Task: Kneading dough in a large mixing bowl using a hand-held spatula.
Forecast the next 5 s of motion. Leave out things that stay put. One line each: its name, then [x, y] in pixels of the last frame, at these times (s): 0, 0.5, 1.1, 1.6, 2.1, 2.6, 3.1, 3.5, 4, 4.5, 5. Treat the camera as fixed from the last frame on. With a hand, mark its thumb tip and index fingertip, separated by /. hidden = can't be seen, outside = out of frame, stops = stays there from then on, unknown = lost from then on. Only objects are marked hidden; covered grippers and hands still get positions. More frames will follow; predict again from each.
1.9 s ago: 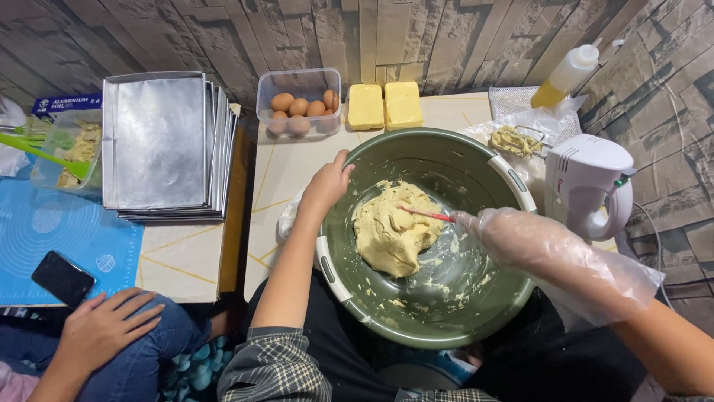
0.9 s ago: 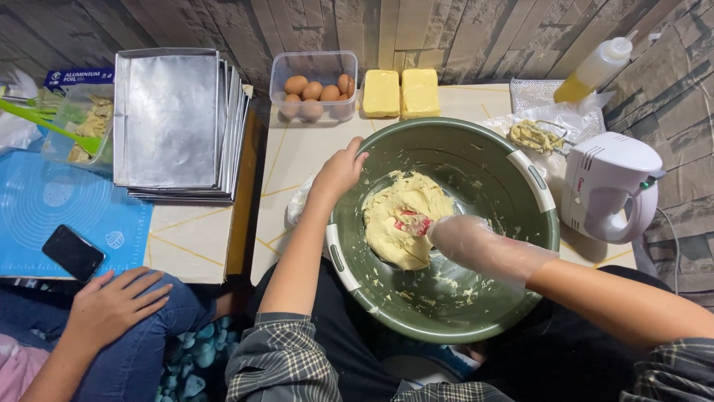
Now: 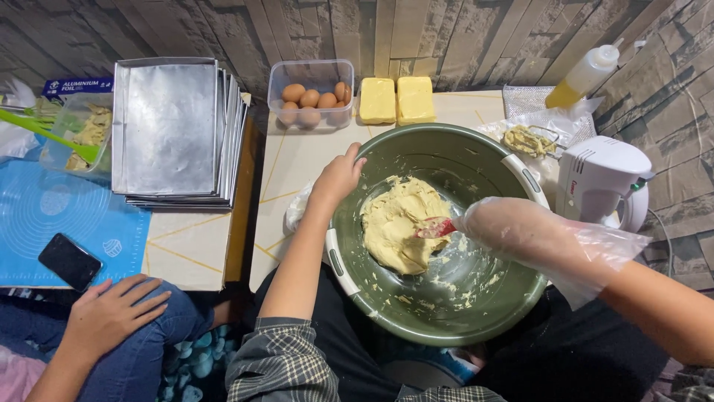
red spatula: [452, 226] [417, 220] [456, 246] [453, 231] [428, 230] [456, 251] [478, 204] [441, 178] [420, 182] [399, 198] [419, 228]
right hand: [482, 239]/[473, 235] [430, 237]/[434, 234] [500, 257]/[468, 253] [460, 234]/[451, 227] [443, 252]/[440, 235] [471, 269]/[462, 254] [493, 209]/[490, 207] [451, 177]/[451, 187] [435, 188]/[437, 196] [416, 200]/[411, 205] [447, 248]/[446, 248]

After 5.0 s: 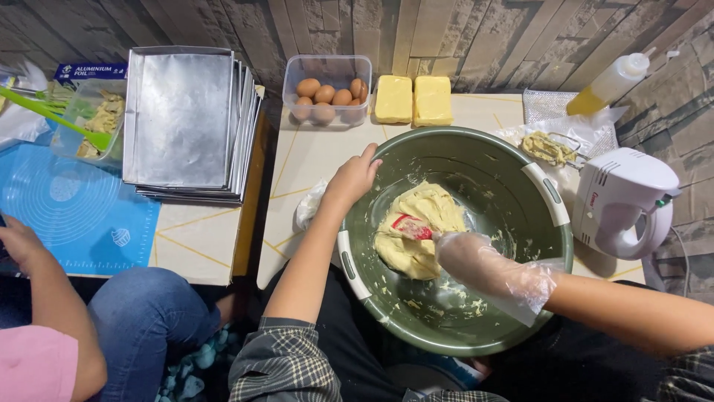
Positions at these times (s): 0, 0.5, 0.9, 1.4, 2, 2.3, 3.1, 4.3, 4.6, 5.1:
red spatula: [432, 234] [498, 213] [472, 194] [444, 188] [437, 228] [462, 254] [455, 235] [478, 204] [471, 190] [433, 228]
right hand: [459, 256]/[458, 256] [529, 235]/[508, 218] [512, 190]/[500, 189] [463, 196]/[456, 196] [454, 243]/[448, 236] [487, 271]/[475, 254] [490, 264]/[475, 258] [497, 208]/[497, 215] [488, 197]/[496, 209] [447, 259]/[451, 253]

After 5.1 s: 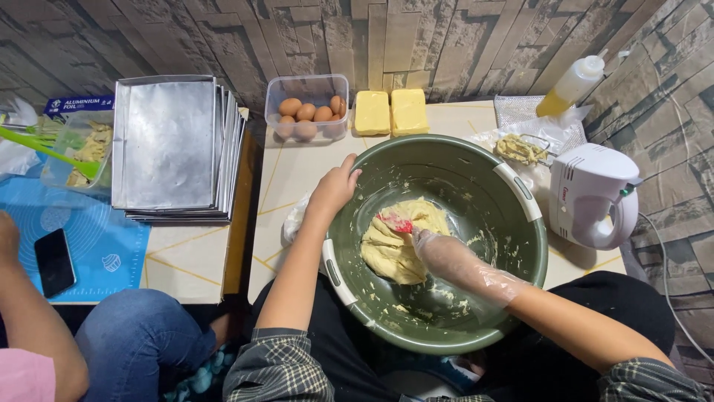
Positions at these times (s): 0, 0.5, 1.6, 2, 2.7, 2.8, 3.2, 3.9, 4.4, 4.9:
red spatula: [412, 229] [413, 249] [409, 227] [407, 203] [423, 195] [424, 193] [446, 187] [412, 166] [425, 187] [426, 154]
right hand: [426, 258]/[431, 252] [438, 274]/[434, 270] [435, 222]/[428, 224] [435, 198]/[436, 205] [453, 199]/[441, 198] [451, 193]/[437, 192] [465, 186]/[450, 182] [388, 170]/[384, 170] [398, 187]/[415, 206] [407, 159]/[406, 169]

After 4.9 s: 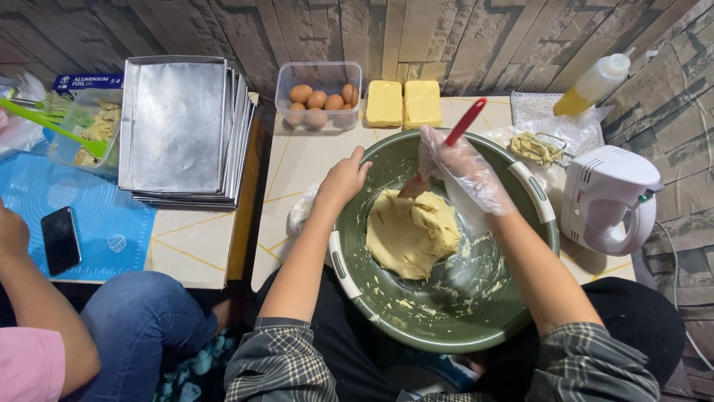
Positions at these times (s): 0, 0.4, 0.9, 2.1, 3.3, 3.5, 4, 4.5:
red spatula: [441, 151] [419, 157] [422, 191] [461, 179] [456, 162] [459, 165] [434, 170] [416, 169]
large green mixing bowl: [445, 240] [444, 241] [441, 260] [440, 230] stops
lump of yellow dough: [412, 233] [408, 235] [404, 250] [411, 225] stops
right hand: [420, 155]/[418, 165] [397, 147]/[398, 166] [398, 191]/[412, 206] [449, 157]/[438, 157] [493, 164]/[482, 162] [484, 167]/[479, 160] [469, 175]/[457, 172] [438, 174]/[428, 177]

